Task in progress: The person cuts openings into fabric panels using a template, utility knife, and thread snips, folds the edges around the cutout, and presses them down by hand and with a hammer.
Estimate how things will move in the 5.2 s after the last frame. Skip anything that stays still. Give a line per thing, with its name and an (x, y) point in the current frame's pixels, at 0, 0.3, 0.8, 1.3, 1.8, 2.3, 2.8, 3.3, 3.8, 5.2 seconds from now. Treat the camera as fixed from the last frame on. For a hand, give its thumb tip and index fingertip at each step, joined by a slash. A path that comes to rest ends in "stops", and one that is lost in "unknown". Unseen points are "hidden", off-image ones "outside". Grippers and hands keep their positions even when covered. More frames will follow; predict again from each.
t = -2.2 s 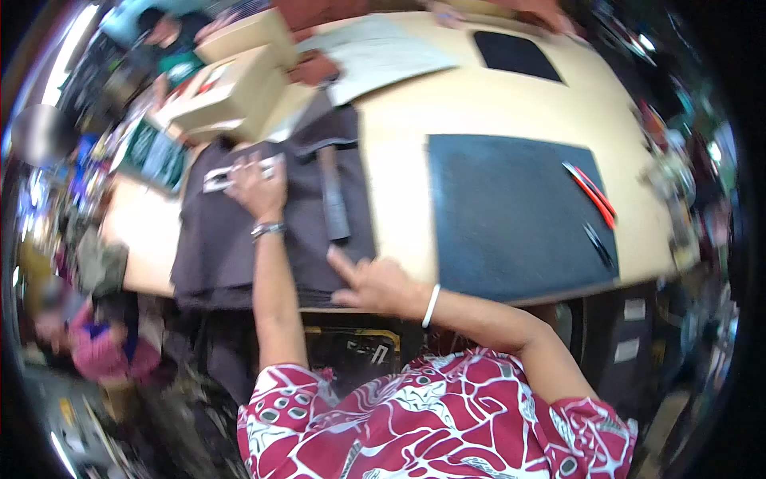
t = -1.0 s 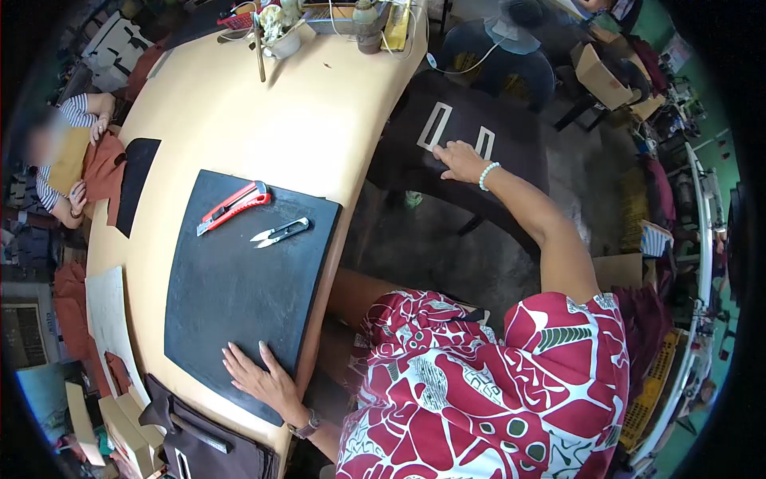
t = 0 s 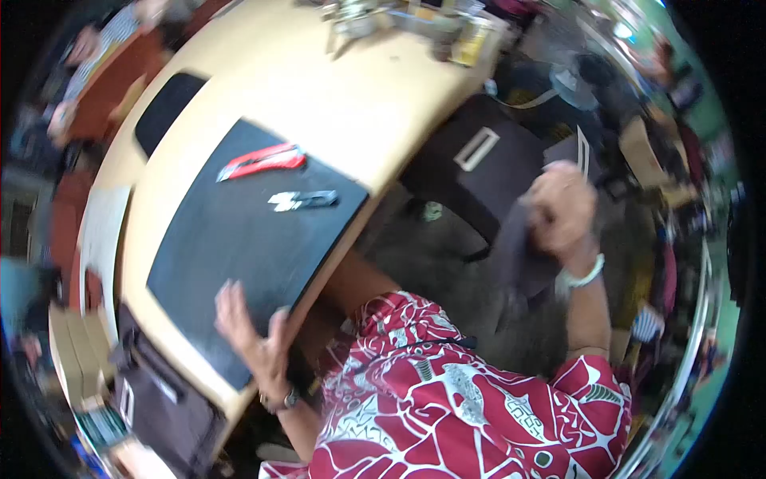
dark brown fabric panel with a white rectangular template: (533, 228) (338, 307) (259, 353) (204, 351) (218, 360) (211, 362) (247, 327) (234, 322) hidden (224, 323)
black thread snips: (304, 200) (304, 200) (304, 200) (304, 200) (304, 200) (304, 200) (304, 200) (304, 200) (346, 148) (272, 241)
left hand: (287, 310)/(236, 285) (335, 360)/(291, 313) (184, 367)/(177, 342) (115, 265)/(111, 253) (177, 338)/(162, 331) (174, 336)/(159, 326) (188, 323)/(158, 316) (304, 296)/(263, 269) unknown
right hand: (526, 193)/(541, 201) (269, 326)/(280, 322) (261, 369)/(258, 353) (185, 332)/(182, 317) (174, 325)/(175, 324) (164, 341)/(169, 334) (294, 246)/(282, 222) (287, 212)/(276, 190) (351, 166)/(350, 155) (247, 186)/(247, 172)

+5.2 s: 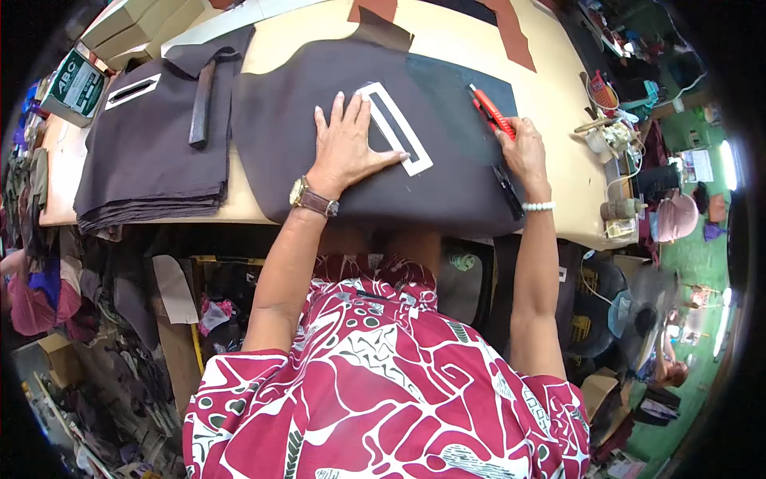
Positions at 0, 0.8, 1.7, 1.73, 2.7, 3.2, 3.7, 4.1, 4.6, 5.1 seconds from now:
dark brown fabric panel with a white rectangular template: (377, 162) (368, 148) (368, 148) (368, 148) (368, 148) (368, 148) (384, 143) (380, 146) (364, 146) (364, 158)
red utility knife: (493, 113) (399, 121) (398, 96) (397, 97) (418, 139) (437, 168) (493, 106) (492, 120) stops
black thread snips: (506, 189) (506, 189) (506, 189) (506, 189) (506, 189) (506, 189) (506, 189) (504, 176) (401, 138) (413, 166)
right hand: (501, 130)/(507, 125) (419, 143)/(413, 114) (415, 99)/(404, 91) (415, 99)/(404, 92) (439, 155)/(427, 130) (457, 193)/(449, 164) (502, 114)/(508, 117) (506, 187)/(514, 180) (396, 137)/(389, 123) (412, 151)/(399, 152)

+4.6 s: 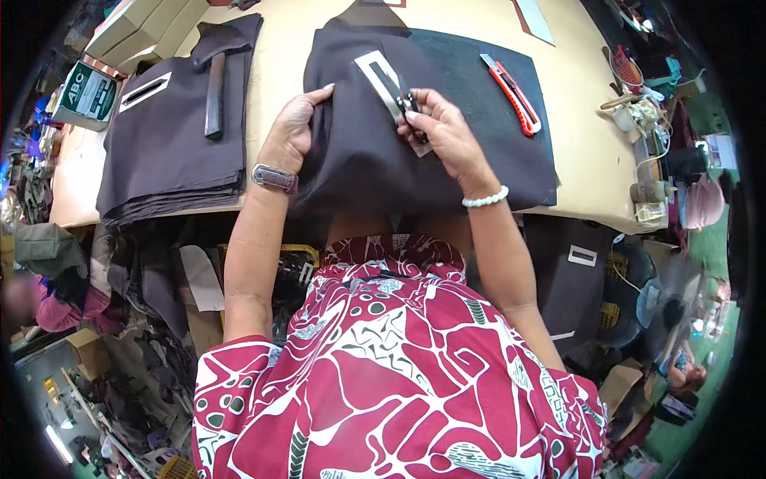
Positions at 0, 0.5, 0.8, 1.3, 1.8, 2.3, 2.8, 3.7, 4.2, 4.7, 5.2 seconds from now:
dark brown fabric panel with a white rectangular template: (377, 126) (375, 137) (379, 141) (378, 147) (379, 150) (383, 159) (394, 166) (397, 165) (403, 165) (397, 166) (365, 168)
black thread snips: (410, 114) (424, 142) (425, 147) (423, 152) (422, 160) (425, 166) (421, 183) (464, 202) (451, 183) (476, 134) (484, 159)
left hand: (330, 82)/(346, 89) (373, 105)/(375, 111) (381, 102)/(383, 110) (381, 111)/(381, 104) (391, 122)/(390, 115) (398, 129)/(401, 124) (394, 139)/(397, 133) (408, 144)/(411, 137) (417, 162)/(421, 154) (407, 134)/(409, 122) (315, 132)/(268, 70)
right hand: (408, 114)/(401, 101) (425, 127)/(412, 129) (432, 136)/(418, 140) (433, 141)/(425, 152) (434, 144)/(429, 157) (435, 150)/(431, 158) (439, 177)/(427, 185) (438, 187)/(451, 174) (447, 170)/(442, 159) (448, 141)/(459, 155) (457, 170)/(459, 159)

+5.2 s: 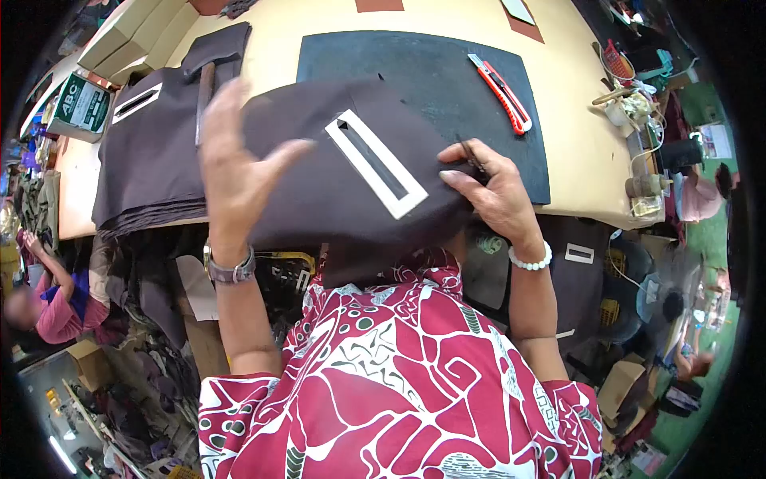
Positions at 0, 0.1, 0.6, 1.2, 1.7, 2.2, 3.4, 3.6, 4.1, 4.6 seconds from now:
dark brown fabric panel with a white rectangular template: (353, 174) (348, 181) (323, 151) (330, 151) (374, 144) (366, 140) (381, 147) (382, 142) (374, 137) (361, 142)
black thread snips: (472, 159) (459, 166) (539, 145) (477, 170) (429, 178) (426, 172) (437, 181) (440, 176) (513, 144) (514, 152)
left hand: (302, 140)/(253, 79) (371, 189)/(388, 99) (288, 96)/(291, 85) (370, 83)/(365, 80) (400, 131)/(398, 120) (402, 146)/(403, 143) (420, 148)/(419, 142) (421, 145)/(421, 144) (378, 111)/(377, 101) (381, 123)/(382, 113)
right hand: (446, 172)/(448, 161) (430, 177)/(428, 167) (530, 135)/(509, 128) (480, 154)/(459, 141) (435, 163)/(430, 168) (430, 160)/(430, 164) (449, 166)/(446, 173) (448, 165)/(449, 172) (507, 136)/(514, 132) (403, 136)/(404, 123)

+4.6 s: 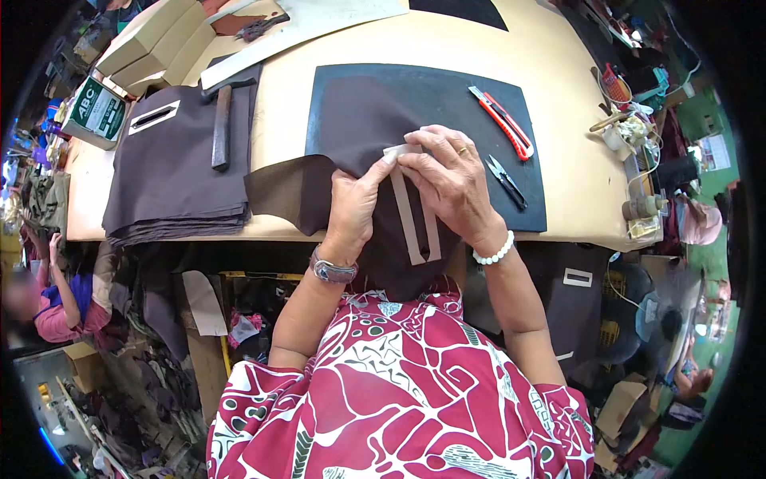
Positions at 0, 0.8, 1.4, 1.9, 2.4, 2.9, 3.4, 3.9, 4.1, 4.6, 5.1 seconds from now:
dark brown fabric panel with a white rectangular template: (371, 174) (367, 163) (359, 172) (367, 178) (379, 172) (385, 166) (387, 168) (381, 172) (377, 171) (368, 174) (364, 183)
left hand: (390, 157)/(391, 146) (366, 134)/(367, 123) (281, 148)/(246, 121) (411, 176)/(414, 168) (393, 173)/(398, 168) (398, 176)/(405, 172) (398, 177)/(404, 170) (386, 174)/(383, 166) (385, 173)/(383, 164) (379, 176)/(374, 163) (373, 183)/(362, 157)
right hand: (410, 169)/(411, 157) (409, 198)/(416, 167) (445, 177)/(439, 135) (434, 183)/(435, 150) (458, 190)/(457, 165) (446, 179)/(457, 145) (449, 182)/(467, 148) (444, 181)/(463, 142) (405, 169)/(418, 129) (398, 169)/(411, 129) (382, 157)/(397, 98)

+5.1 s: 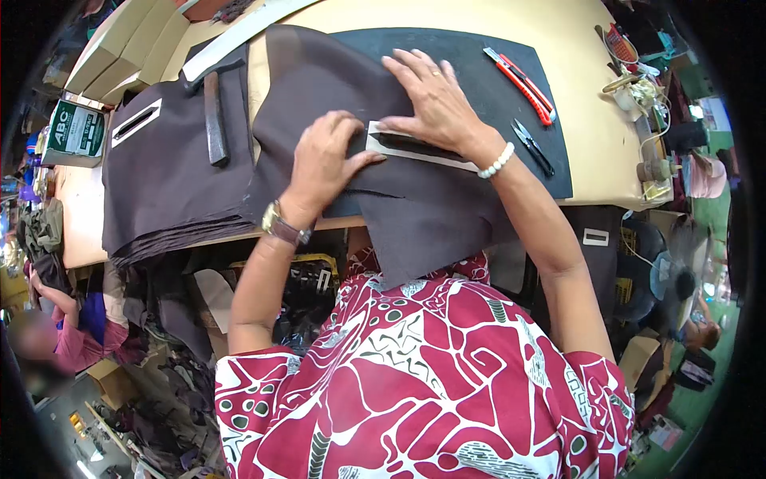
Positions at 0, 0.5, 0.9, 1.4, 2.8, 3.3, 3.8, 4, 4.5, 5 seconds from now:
dark brown fabric panel with a white rectangular template: (365, 156) (342, 128) outside outside (409, 110) (401, 112) (395, 116) (395, 117) (392, 124) (399, 115)
left hand: (374, 155)/(360, 127) (419, 155)/(378, 121) (379, 23)/outside (376, 54)/(402, 18) (426, 150)/(424, 141) (395, 171)/(393, 162) (379, 190)/(371, 182) (378, 189)/(368, 179) (365, 196)/(350, 182) (314, 97)/(272, 82)
right hand: (381, 125)/(392, 60) (343, 64)/(347, 59) outside outside (460, 150)/(452, 132) (441, 132)/(440, 92) (432, 142)/(436, 96) (401, 161)/(397, 117) (382, 173)/(372, 131) (400, 69)/(395, 61)

